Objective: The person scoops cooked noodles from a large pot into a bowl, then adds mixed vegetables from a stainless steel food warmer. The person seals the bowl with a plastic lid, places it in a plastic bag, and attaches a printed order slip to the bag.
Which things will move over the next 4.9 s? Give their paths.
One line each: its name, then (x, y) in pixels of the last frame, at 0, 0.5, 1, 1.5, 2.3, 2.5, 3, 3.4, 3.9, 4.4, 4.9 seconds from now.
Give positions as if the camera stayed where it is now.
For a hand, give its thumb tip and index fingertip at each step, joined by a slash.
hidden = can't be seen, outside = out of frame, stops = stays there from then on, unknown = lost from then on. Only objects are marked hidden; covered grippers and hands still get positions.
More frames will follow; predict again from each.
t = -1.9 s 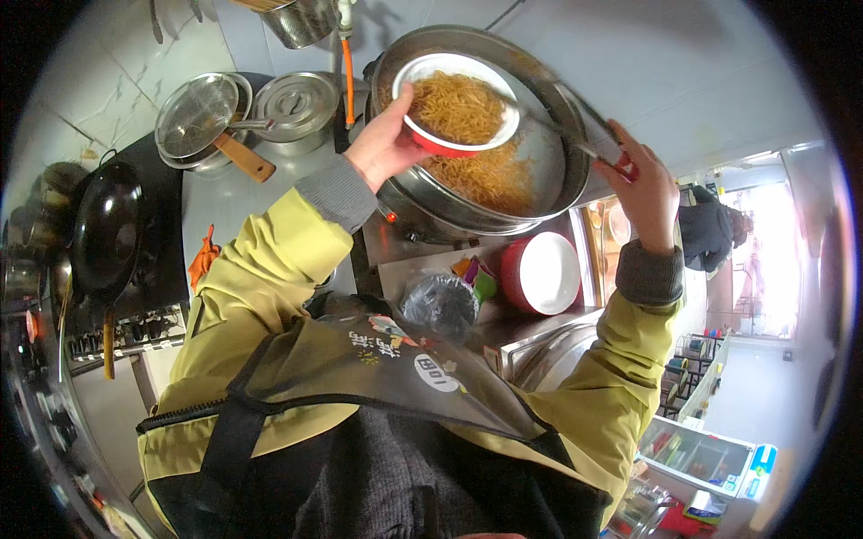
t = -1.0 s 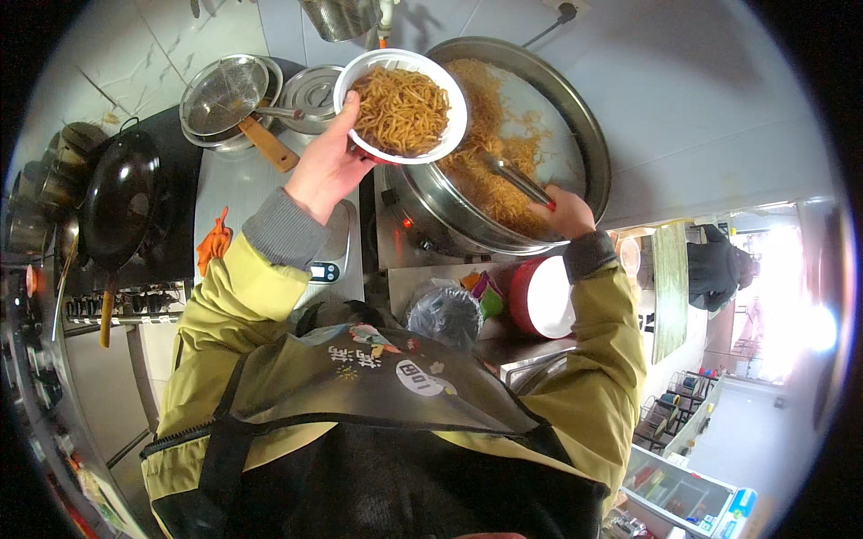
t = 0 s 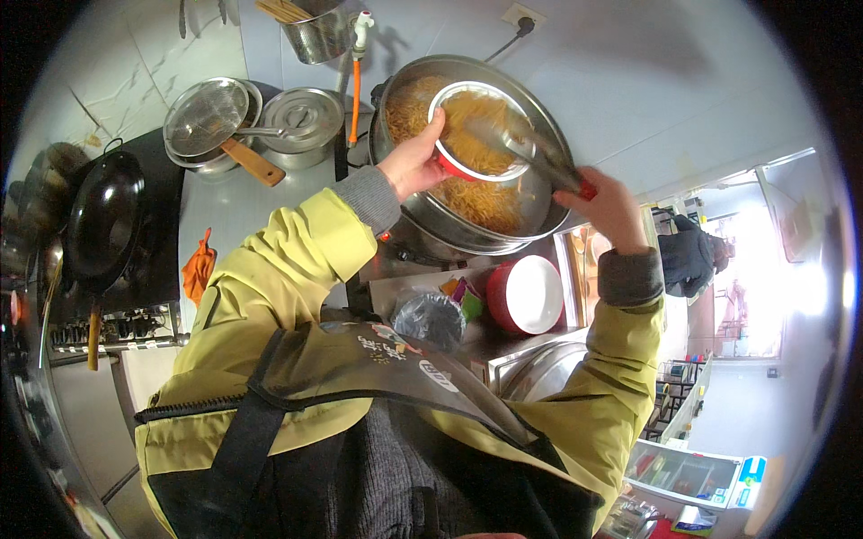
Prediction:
red and white plastic bowl: (480, 131) (448, 133) (416, 109) (386, 149) (284, 231) (294, 253) (306, 239) stops
metal tongs with red handles: (533, 156) (521, 166) (512, 192) (499, 163) (410, 241) (353, 272) (372, 279) (366, 266) (356, 263) (324, 258) (340, 246)
left hand: (439, 108)/(460, 122) (408, 109)/(431, 118) (377, 99)/(397, 101) (339, 137)/(367, 135) (251, 236)/(277, 229) (267, 252)/(291, 249) (278, 238)/(287, 243) (243, 271)/(249, 275) (237, 279)/(240, 281) (245, 279)/(250, 280) (253, 272)/(257, 274)
right hand: (561, 195)/(577, 171) (554, 201)/(565, 173) (540, 229)/(555, 196) (519, 199)/(538, 160) (441, 291)/(454, 266) (388, 304)/(395, 270) (393, 319)/(408, 293) (389, 306)/(402, 281) (378, 299)/(391, 271) (346, 282)/(354, 256) (372, 286)/(380, 261)

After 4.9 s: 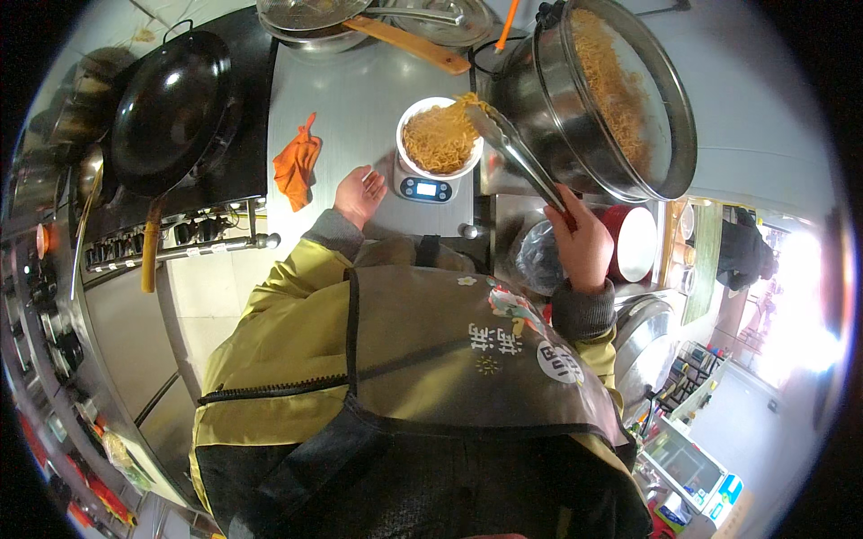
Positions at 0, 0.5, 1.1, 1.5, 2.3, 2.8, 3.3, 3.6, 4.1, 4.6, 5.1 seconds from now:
red and white plastic bowl: (440, 139) (440, 139) (440, 139) (439, 138) (473, 144) (467, 152) (418, 154) (430, 149) (446, 143) (442, 137) (477, 144)
metal tongs with red handles: (519, 159) (608, 141) (694, 156) (705, 244) (678, 368) (687, 159) (622, 54) (595, 45) (652, 81) (657, 118) (667, 175)
left hand: (366, 166)/(368, 169) (369, 164)/(371, 167) (363, 165)/(368, 167) (413, 162)/(415, 160) (437, 165)/(440, 150) (423, 183)/(427, 167) (385, 203)/(377, 192) (395, 199)/(386, 185) (409, 189)/(403, 172) (403, 184)/(401, 172) (432, 178)/(434, 164)
right hand: (551, 210)/(561, 186) (620, 205)/(636, 182) (698, 192)/(712, 189) (682, 279)/(687, 288) (652, 390)/(663, 396) (687, 189)/(690, 189) (636, 77)/(634, 80) (618, 69)/(613, 53) (672, 110)/(670, 90) (679, 150)/(674, 130) (685, 211)/(689, 187)

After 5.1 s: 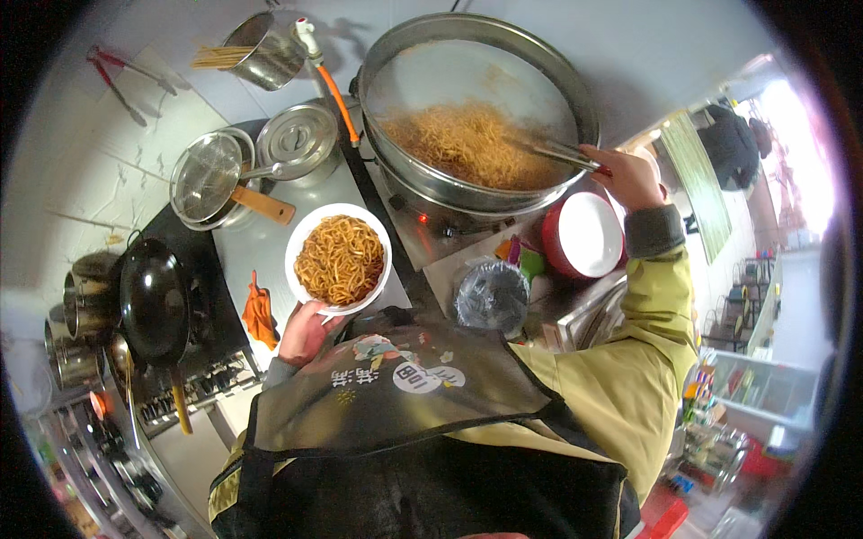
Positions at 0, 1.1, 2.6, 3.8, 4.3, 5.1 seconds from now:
red and white plastic bowl: (338, 259) (366, 262) (302, 315) (376, 364) (435, 453) (491, 520)
metal tongs with red handles: (556, 152) (701, 336) (497, 9) (581, 329) (570, 332) (570, 332)
large domed steel pot lid: hidden (626, 362) (477, 106) (415, 35) stops
left hand: (320, 304)/(327, 286) (342, 292)/(353, 277) (306, 364)/(298, 344) (330, 379)/(355, 358) (415, 487)/(412, 445) (479, 536)/(483, 509)
right hand: (598, 176)/(589, 146) (680, 382)/(697, 374) (528, 40)/(543, 22) (541, 361)/(579, 362) (505, 513)/(508, 502) outside

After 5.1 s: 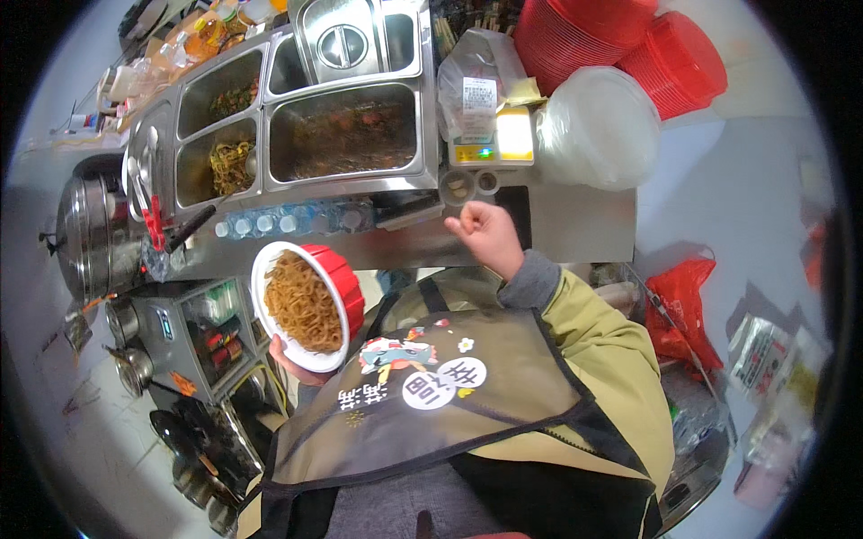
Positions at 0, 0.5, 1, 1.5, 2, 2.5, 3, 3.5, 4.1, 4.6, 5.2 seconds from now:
red and white plastic bowl: (306, 305) (306, 335) (310, 347) (315, 348) (311, 353) (313, 353) (316, 344) (319, 334) (324, 325) (264, 291) (205, 296)
steel ladle with black handle: (202, 216) (202, 216) (202, 216) (202, 216) (202, 216) (202, 216) (202, 216) (202, 216) (202, 216) (202, 216) (227, 207)
left hand: (268, 336)/(286, 305) (280, 376)/(288, 345) (284, 389)/(290, 359) (288, 387)/(294, 358) (287, 395)/(293, 365) (290, 397)/(296, 368) (293, 389)/(298, 359) (292, 380)/(299, 351) (302, 370)/(309, 343) (246, 331)/(250, 305) (181, 327)/(199, 304)
right hand: (444, 223)/(467, 232) (385, 230)/(423, 250) (375, 224)/(402, 247) (373, 234)/(401, 253) (365, 250)/(394, 266) (363, 253)/(390, 269) (372, 242)/(400, 257) (390, 244)/(412, 263) (410, 247)/(430, 265) (372, 235)/(397, 245) (228, 233)/(237, 203)

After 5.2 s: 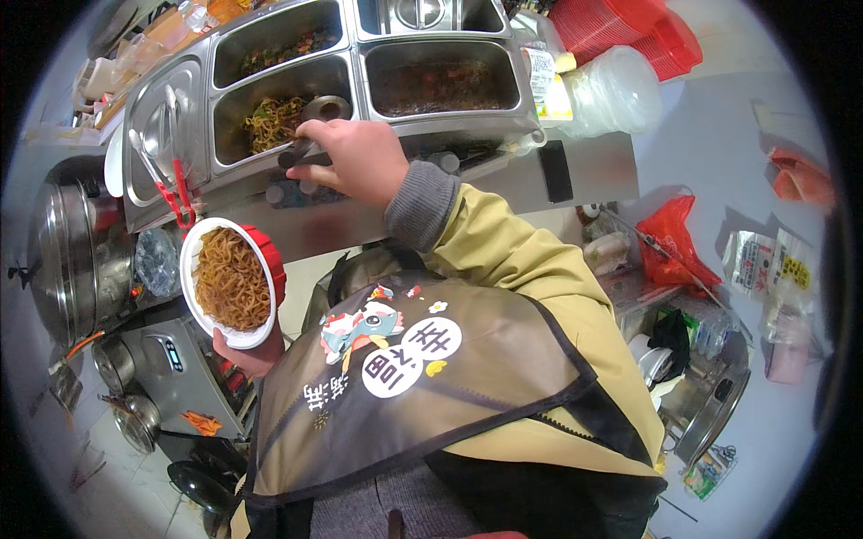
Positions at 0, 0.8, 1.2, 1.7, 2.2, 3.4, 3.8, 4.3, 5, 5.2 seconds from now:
red and white plastic bowl: (232, 282) (253, 282) (263, 283) (274, 281) (267, 267) (268, 150) (269, 149) (252, 195) (178, 230) (154, 206)
steel ladle with black handle: (307, 135) (341, 170) (329, 150) (309, 126) (319, 142) (326, 148) (344, 113) (345, 22) (274, 53) (293, 55)
left hand: (212, 331)/(221, 296) (230, 332)/(240, 294) (241, 335)/(245, 293) (250, 331)/(259, 292) (239, 316)/(253, 277) (231, 188)/(253, 159) (228, 189)/(251, 157) (221, 256)/(237, 218) (148, 299)/(159, 261) (119, 265)/(136, 237)
right hand: (298, 174)/(308, 135) (402, 208)/(381, 190) (390, 161)/(377, 145) (337, 113)/(340, 108) (361, 128)/(358, 122) (485, 226)/(440, 217) (483, 182)/(463, 172) (451, 14)/(431, 9) (381, 55)/(330, 54) (363, 64)/(359, 52)

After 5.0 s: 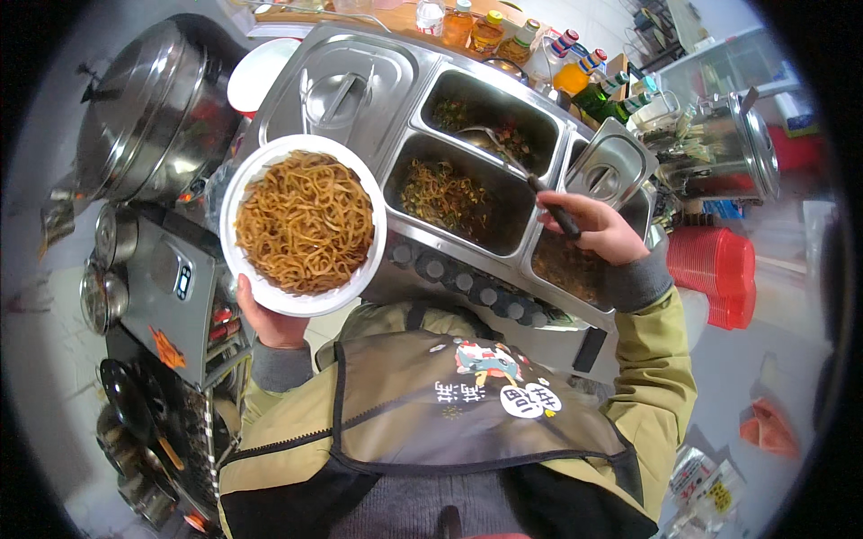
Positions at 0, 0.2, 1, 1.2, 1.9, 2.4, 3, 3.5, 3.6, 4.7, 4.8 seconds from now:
red and white plastic bowl: (303, 225) (285, 172) (296, 146) (305, 145) (303, 149) (308, 140) (329, 133) (399, 125) (405, 123) (451, 127) (450, 123)
steel ladle with black handle: (516, 164) (511, 159) (524, 156) (500, 132) (512, 143) (492, 144) (499, 148) (538, 156) (543, 151) (554, 173) (552, 178)
left hand: (236, 273)/(261, 234) (216, 208)/(243, 183) (226, 162)/(251, 154) (231, 160)/(258, 153) (228, 166)/(260, 151) (234, 153)/(265, 140) (255, 146)/(283, 137) (356, 126)/(375, 122) (363, 122)/(384, 119) (392, 124)/(423, 118) (391, 119)/(425, 114)
right hand: (579, 235)/(546, 196) (555, 217)/(554, 196) (588, 207)/(566, 174) (571, 190)/(546, 156) (552, 188)/(545, 163) (531, 168)/(527, 171) (549, 182)/(538, 180) (598, 212)/(581, 200) (611, 218)/(594, 202) (584, 304)/(592, 262) (582, 314)/(588, 272)

